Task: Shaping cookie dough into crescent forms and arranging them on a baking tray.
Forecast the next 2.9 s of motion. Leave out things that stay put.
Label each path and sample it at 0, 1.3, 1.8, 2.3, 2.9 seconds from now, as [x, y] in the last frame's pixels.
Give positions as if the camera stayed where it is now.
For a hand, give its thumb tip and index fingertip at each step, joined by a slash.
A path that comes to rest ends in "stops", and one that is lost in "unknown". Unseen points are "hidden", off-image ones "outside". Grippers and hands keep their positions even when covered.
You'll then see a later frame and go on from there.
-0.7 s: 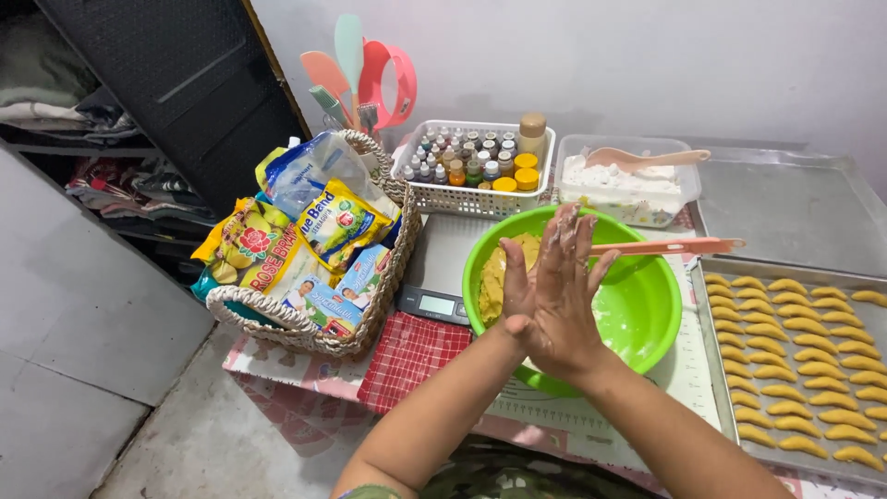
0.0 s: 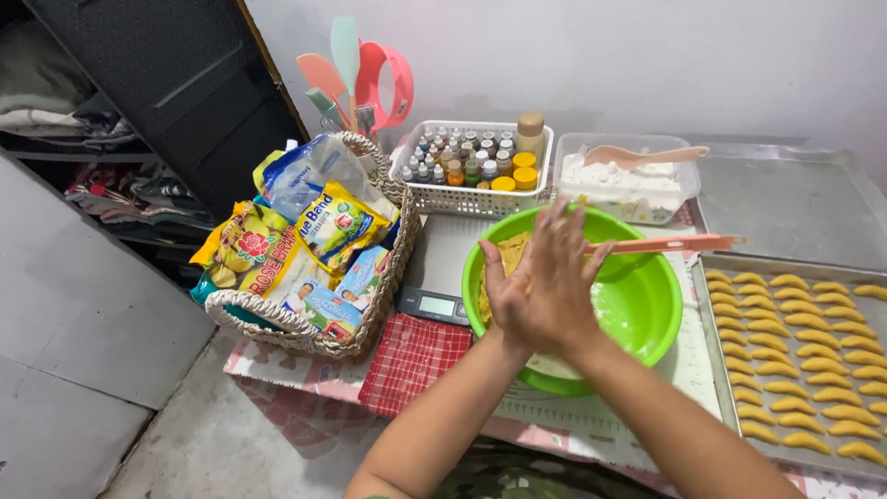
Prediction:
small piece of yellow cookie dough: hidden hidden [538, 281] [564, 295] [564, 291]
left hand: [477, 230]/[556, 196] [471, 232]/[543, 204] [479, 243]/[550, 216] [552, 287]/[553, 232] [559, 300]/[562, 278]
right hand: [543, 214]/[608, 156] [521, 215]/[569, 165] [551, 286]/[575, 234] [556, 304]/[565, 285] [567, 313]/[580, 289]

